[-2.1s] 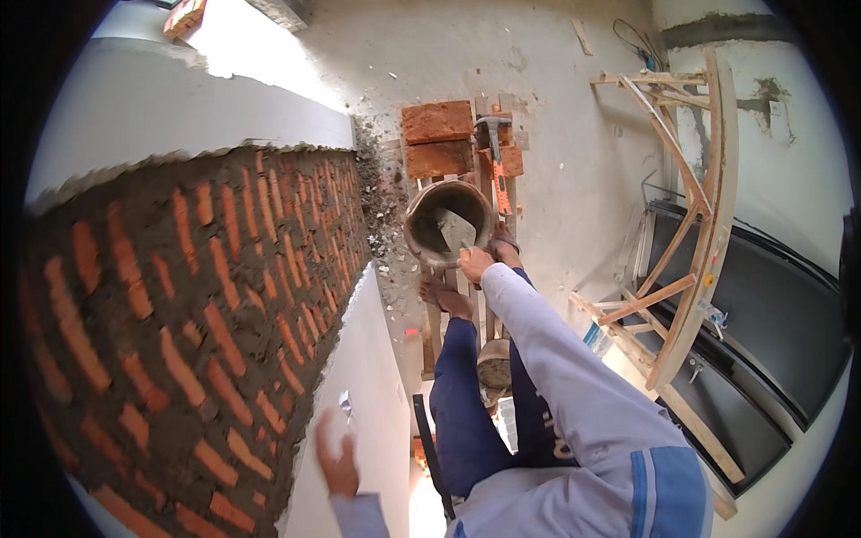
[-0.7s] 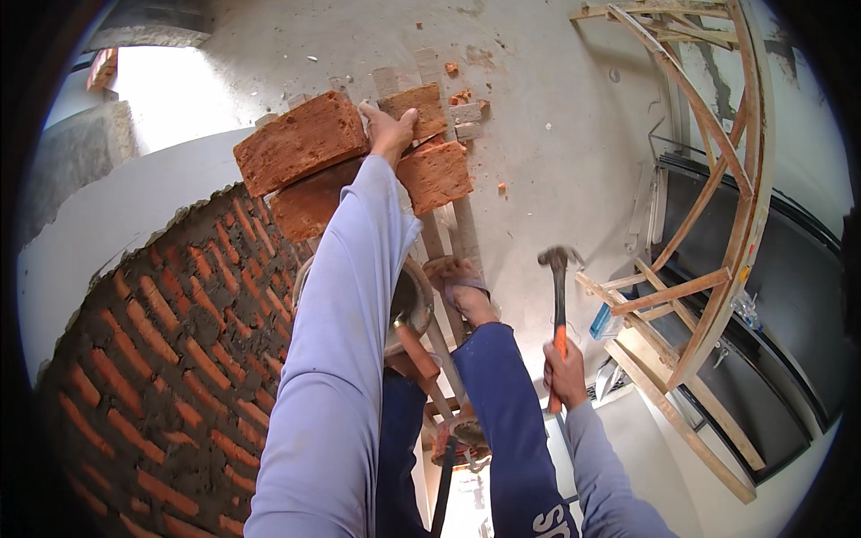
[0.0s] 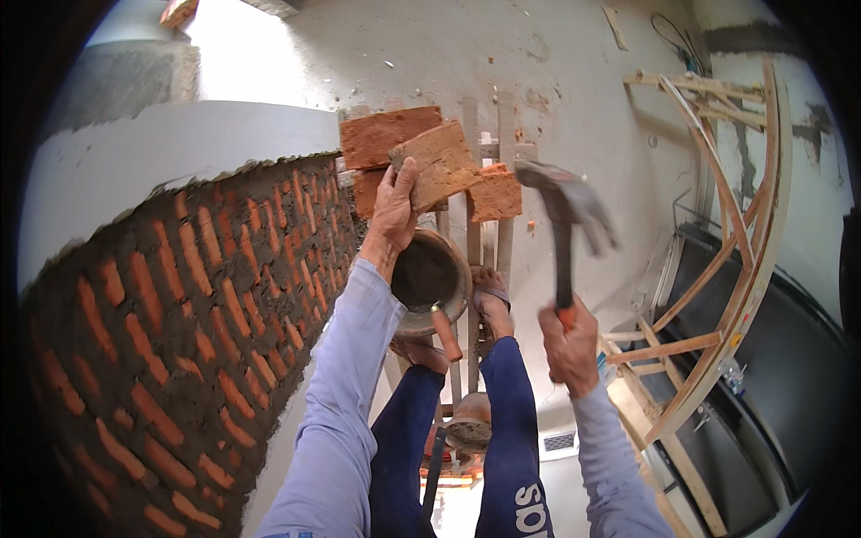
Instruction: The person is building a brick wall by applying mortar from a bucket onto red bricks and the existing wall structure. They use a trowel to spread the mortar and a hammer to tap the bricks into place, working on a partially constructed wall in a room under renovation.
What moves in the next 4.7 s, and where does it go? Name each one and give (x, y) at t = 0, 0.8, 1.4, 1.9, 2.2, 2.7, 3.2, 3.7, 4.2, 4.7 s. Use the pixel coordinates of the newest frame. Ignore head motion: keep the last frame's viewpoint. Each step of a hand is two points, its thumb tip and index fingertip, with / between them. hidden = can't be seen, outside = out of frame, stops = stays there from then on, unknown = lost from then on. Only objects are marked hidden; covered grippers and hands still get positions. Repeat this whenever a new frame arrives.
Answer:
steel trowel with orange handle: (441, 323) (441, 323) (441, 323) (441, 323) (441, 323) (441, 323) (441, 323) (436, 290) outside hidden
claw hammer with orange and black handle: (564, 249) (401, 239) (426, 241) (423, 236) (445, 210) (492, 201) (485, 197) (500, 225) stops
orange-brown brick piece: (435, 164) (366, 200) (385, 194) (363, 196) (376, 193) (342, 217) (333, 296) (345, 374) (235, 481) hidden
left hand: (412, 161)/(421, 158) (351, 202)/(370, 197) (386, 187)/(383, 177) (366, 192)/(380, 179) (365, 176)/(377, 170) (319, 205)/(351, 193) (308, 285)/(342, 272) (324, 357)/(349, 347) (200, 440)/(238, 418) unknown
right hand: (542, 309)/(550, 315) (459, 280)/(469, 299) (470, 264)/(482, 288) (468, 263)/(486, 279) (485, 245)/(496, 263) (516, 233)/(522, 224) (508, 219)/(521, 195) (442, 304)/(454, 306) outside unknown

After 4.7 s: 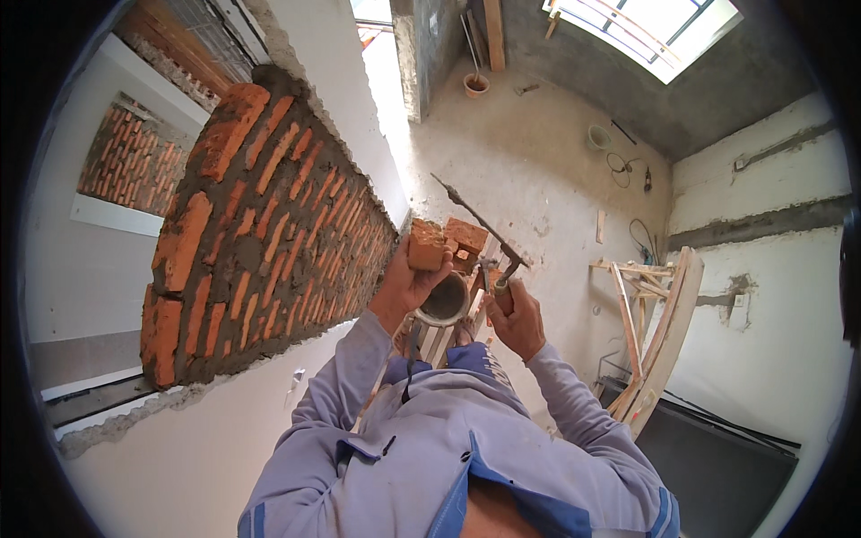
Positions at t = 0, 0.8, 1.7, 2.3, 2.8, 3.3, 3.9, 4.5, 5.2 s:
steel trowel with orange handle: (490, 234) (526, 256) (564, 234) (681, 280) (584, 236) (585, 194) (503, 197) (533, 267) (274, 35)
orange-brown brick piece: (426, 246) (437, 228) (502, 217) (515, 223) (515, 218) (496, 254) (239, 76) (258, 71) (262, 74)
left hand: (406, 232)/(435, 239) (414, 208)/(416, 215) (492, 194)/(486, 199) (507, 199)/(503, 202) (497, 192)/(505, 192) (475, 227)/(482, 223) (257, 80)/(230, 77) (277, 76)/(243, 75) (278, 89)/(242, 78)
right hand: (488, 300)/(500, 287) (497, 307)/(516, 300) (538, 299)/(548, 291) (577, 290)/(586, 293) (543, 294)/(551, 288) (505, 280)/(510, 250) (487, 260)/(482, 258) (520, 314)/(523, 318) (354, 125)/(353, 94)

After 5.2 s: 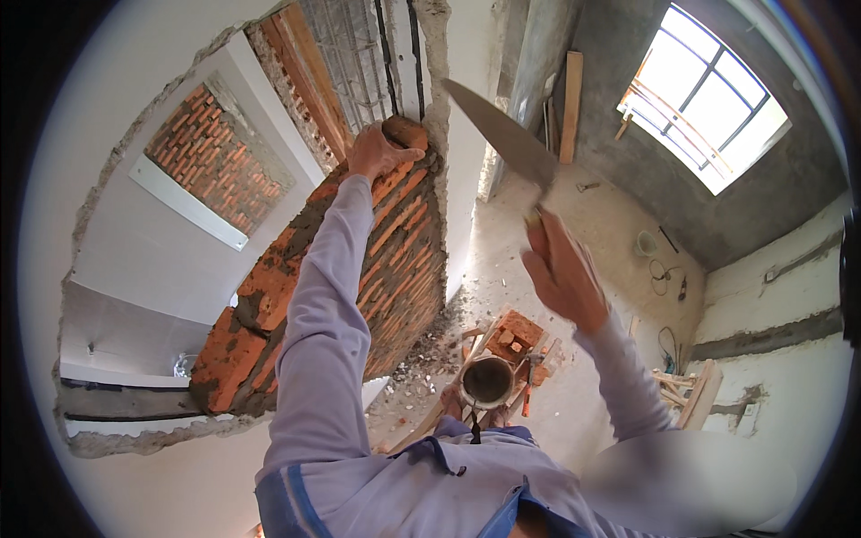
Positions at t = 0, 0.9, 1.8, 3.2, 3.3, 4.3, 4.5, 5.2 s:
steel trowel with orange handle: (515, 148) (396, 108) (451, 217) (443, 132) (443, 128) (402, 110) stops
left hand: (419, 157)/(378, 127) (421, 157)/(387, 146) (412, 147)/(372, 121) (380, 137)/(367, 137) (386, 144)/(368, 139) (403, 149)/(390, 143) (411, 152)/(391, 142) (417, 153)/(390, 143)
right hand: (534, 251)/(539, 222) (418, 137)/(427, 139) (432, 253)/(435, 261) (463, 192)/(471, 181) (463, 191)/(471, 180) (430, 138)/(440, 139) (430, 133)/(443, 134) (425, 133)/(436, 133)

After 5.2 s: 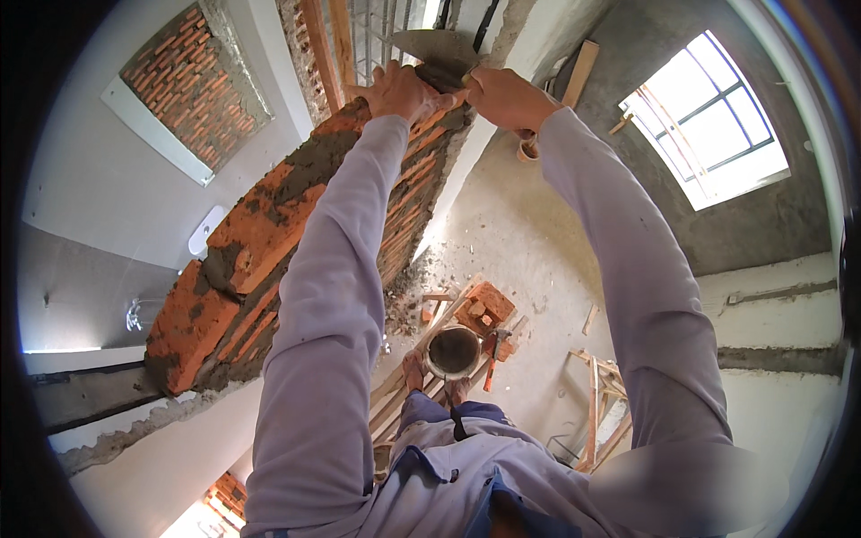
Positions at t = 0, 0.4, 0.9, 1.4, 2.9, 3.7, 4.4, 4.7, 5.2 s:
steel trowel with orange handle: (443, 51) (458, 28) (517, 119) (428, 164) (480, 59) (443, 69) (440, 157) (381, 248) (476, 349)
left hand: (437, 101)/(407, 85) (436, 104)/(404, 80) (448, 104)/(405, 94) (441, 103)/(390, 93) (381, 159)/(378, 100) (387, 142)/(384, 98) (387, 142)/(374, 97) (392, 136)/(369, 101) (435, 445)/(423, 425)
right hand: (467, 81)/(476, 85) (481, 79)/(486, 81) (487, 185)/(490, 185) (438, 206)/(411, 205) (508, 138)/(519, 127) (486, 123)/(495, 113) (433, 197)/(420, 214) (408, 295)/(401, 302) (485, 366)/(488, 366)

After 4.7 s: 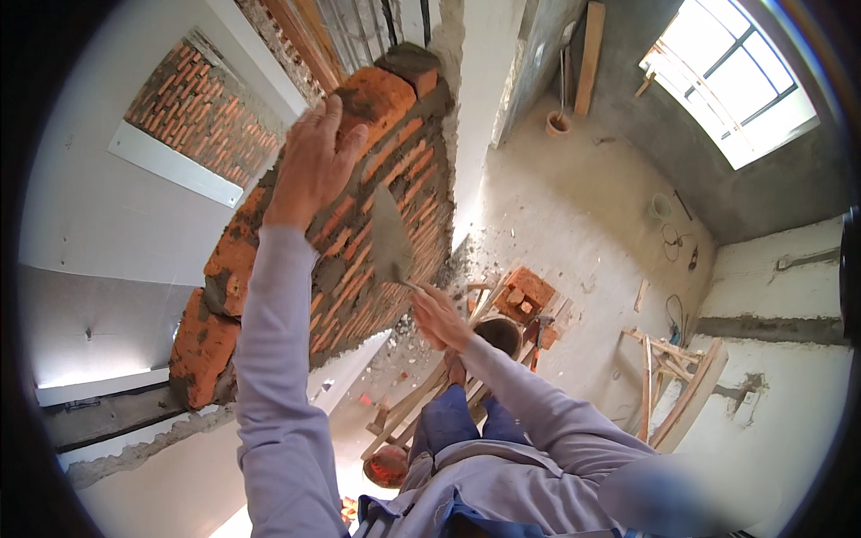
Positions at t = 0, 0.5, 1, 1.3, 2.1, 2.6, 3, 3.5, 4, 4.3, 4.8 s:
steel trowel with orange handle: (391, 246) (517, 340) (486, 355) (491, 350) (501, 153) (517, 109) (497, 57) outside (534, 263) (528, 337) (520, 350)
left hand: (362, 134)/(337, 103) (471, 442)/(460, 422) (469, 442)/(462, 428) (467, 435)/(461, 422) (415, 422)/(409, 420) (439, 420)/(439, 421) (401, 430)/(400, 430) (414, 420)/(412, 422) (445, 429)/(445, 431) (468, 429)/(463, 426) (465, 402)/(463, 404)
right hand: (422, 293)/(418, 300) (527, 358)/(531, 357) (487, 373)/(492, 370) (501, 376)/(504, 374) (590, 137)/(594, 137) (589, 125)/(577, 108) (573, 78)/(565, 63) (621, 35)/(620, 24) (563, 300)/(567, 294) (552, 367)/(553, 356) (536, 381)/(537, 374)

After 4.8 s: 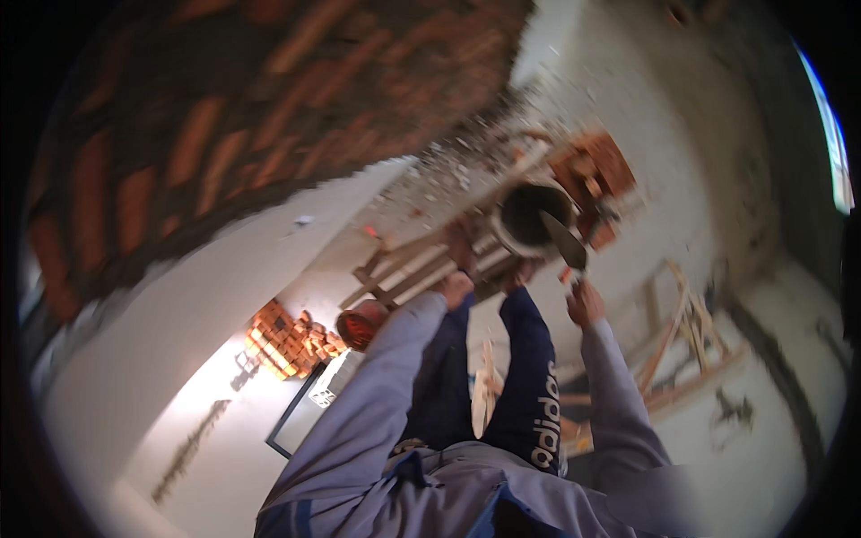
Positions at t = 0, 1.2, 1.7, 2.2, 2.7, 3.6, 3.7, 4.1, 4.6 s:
steel trowel with orange handle: (566, 245) (536, 247) (511, 255) (507, 298) (560, 94) hidden hidden hidden hidden
mortar bucket: (533, 218) (542, 227) (524, 233) (467, 244) (335, 243) (327, 307) (325, 304) (309, 303) (317, 322)
left hand: (471, 285)/(468, 285) (533, 206)/(522, 215) (492, 232)/(480, 244) (346, 250)/(369, 263) (256, 255)/(287, 266) (288, 347)/(305, 326) (286, 336)/(303, 321) (280, 338)/(289, 321) (292, 347)/(302, 335)
right hand: (570, 297)/(575, 287) (541, 276)/(544, 274) (530, 298)/(533, 292) (596, 396)/(605, 384) (780, 401)/(755, 324) unknown

